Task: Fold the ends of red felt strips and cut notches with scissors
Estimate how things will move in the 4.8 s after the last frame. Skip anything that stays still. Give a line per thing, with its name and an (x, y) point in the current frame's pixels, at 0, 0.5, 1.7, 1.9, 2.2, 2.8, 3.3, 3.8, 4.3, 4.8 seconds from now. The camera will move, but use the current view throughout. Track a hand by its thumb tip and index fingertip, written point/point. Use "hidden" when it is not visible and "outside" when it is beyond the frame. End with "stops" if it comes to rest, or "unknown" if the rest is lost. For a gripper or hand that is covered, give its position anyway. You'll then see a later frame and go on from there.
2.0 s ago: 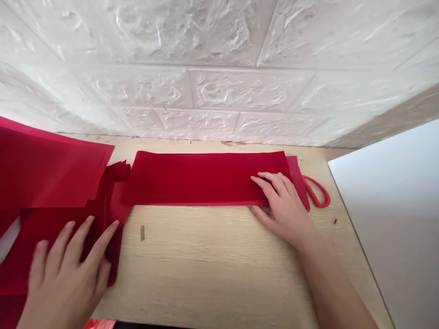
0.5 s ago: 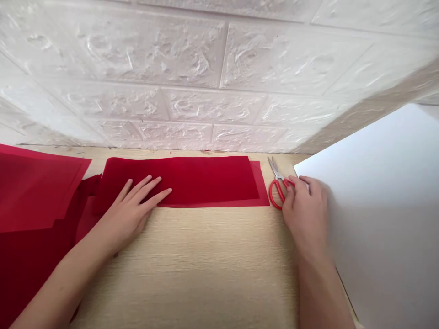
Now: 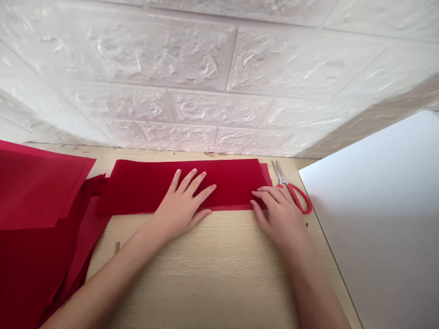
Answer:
left hand: (209, 207)/(213, 186) (196, 199)/(206, 188) (193, 199)/(198, 182) (192, 199)/(197, 182) (190, 197)/(193, 180) (185, 195)/(192, 179) (188, 196)/(192, 180) (179, 173)/(167, 156) (152, 166)/(141, 150) (157, 170)/(142, 150)
right hand: (254, 199)/(251, 195) (259, 200)/(261, 198) (268, 191)/(264, 181) (268, 191)/(264, 179) (265, 190)/(263, 178) (260, 192)/(260, 178) (258, 193)/(257, 178) (257, 194)/(257, 179) (257, 194)/(258, 179) (258, 194)/(264, 177)

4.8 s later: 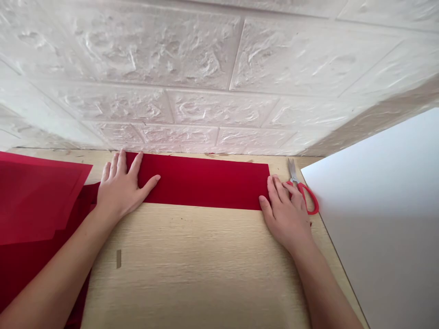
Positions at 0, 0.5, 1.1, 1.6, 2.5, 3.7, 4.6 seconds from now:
long red felt strip: (191, 181) (188, 180) (191, 179) (193, 179) (191, 179) hidden (169, 193)
left hand: (156, 173)/(139, 151) (157, 174)/(139, 152) (156, 172)/(138, 152) (150, 167)/(133, 151) (113, 161)/(110, 156) unknown
right hand: (262, 195)/(267, 177) (286, 190)/(274, 168) (241, 181)/(251, 163) (242, 179)/(252, 163) (243, 180)/(252, 162) (275, 176)/(270, 166) (257, 173)/(255, 171)

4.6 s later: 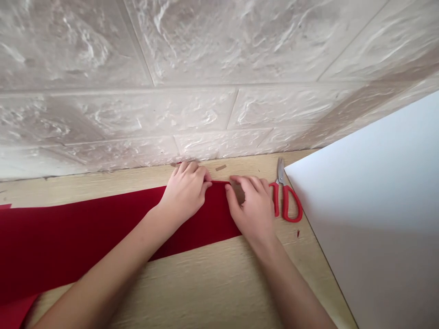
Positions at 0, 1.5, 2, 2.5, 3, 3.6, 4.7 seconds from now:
long red felt strip: (113, 233) (112, 232) (115, 231) (118, 231) (112, 232) (95, 230) (145, 205)
left hand: (205, 180)/(206, 183) (224, 182)/(227, 183) (224, 181)/(228, 185) (224, 183)/(229, 186) (225, 186)/(229, 189) (214, 155)/(221, 158) (241, 167)/(243, 168)
right hand: (230, 184)/(230, 180) (233, 184)/(231, 187) (233, 185)/(231, 187) (233, 185)/(231, 187) (232, 187)/(230, 190) (228, 198)/(230, 213) (248, 218)/(259, 239)

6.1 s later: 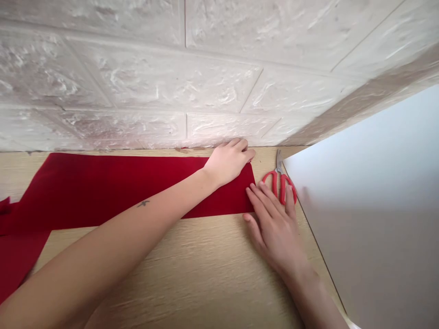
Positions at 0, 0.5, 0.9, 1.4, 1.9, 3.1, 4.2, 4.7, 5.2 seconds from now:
long red felt strip: (143, 186) (151, 186) (161, 184) (164, 188) (165, 189) (161, 188) (152, 188) (159, 187) (158, 192)
left hand: (246, 156)/(247, 159) (246, 157)/(247, 160) (255, 165)/(251, 159) (191, 189)/(189, 160) (92, 185)/(106, 156) (79, 188)/(73, 153) (80, 189)/(73, 154) (85, 192)/(73, 153) (45, 187)/(57, 148)
right hand: (248, 210)/(246, 186) (226, 191)/(242, 168) (227, 192)/(240, 168) (227, 189)/(242, 168) (227, 190)/(242, 167) (228, 188)/(244, 166) (223, 178)/(235, 156) (222, 177)/(238, 156) (231, 179)/(240, 153)

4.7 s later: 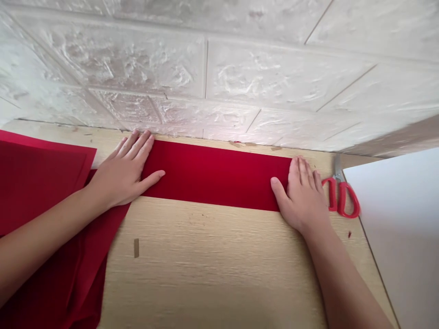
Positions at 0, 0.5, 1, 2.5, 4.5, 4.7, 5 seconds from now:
long red felt strip: (214, 175) (220, 180) (218, 179) (218, 173) (210, 167) stops
left hand: (161, 169)/(152, 136) (146, 160)/(149, 131) (193, 202)/(191, 196) (125, 192)/(152, 179) (131, 149)/(129, 155) (128, 149)/(127, 154) (134, 148)/(131, 154)
right hand: (274, 176)/(292, 157) (293, 179)/(302, 154) (231, 209)/(229, 208) (259, 202)/(258, 201) unknown

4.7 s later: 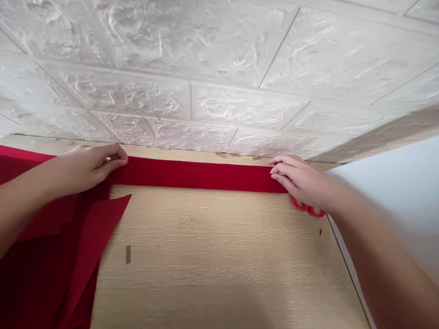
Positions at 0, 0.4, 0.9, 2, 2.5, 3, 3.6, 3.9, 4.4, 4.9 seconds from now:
left hand: (124, 160)/(122, 165) (130, 159)/(126, 165) (130, 154)/(130, 159) (135, 150)/(131, 155) (133, 151)/(130, 153) (136, 150)/(132, 156) (132, 152)/(131, 156) (133, 154)/(132, 155) (129, 153)/(132, 158) (128, 152)/(128, 157)
right hand: (273, 174)/(271, 180) (266, 168)/(263, 173) (268, 169)/(264, 172) (268, 169)/(266, 169) (276, 170)/(268, 169) (281, 171)/(275, 171) (281, 170)/(274, 169) (281, 170)/(274, 169) (250, 171)/(245, 166) (117, 214)/(141, 174)

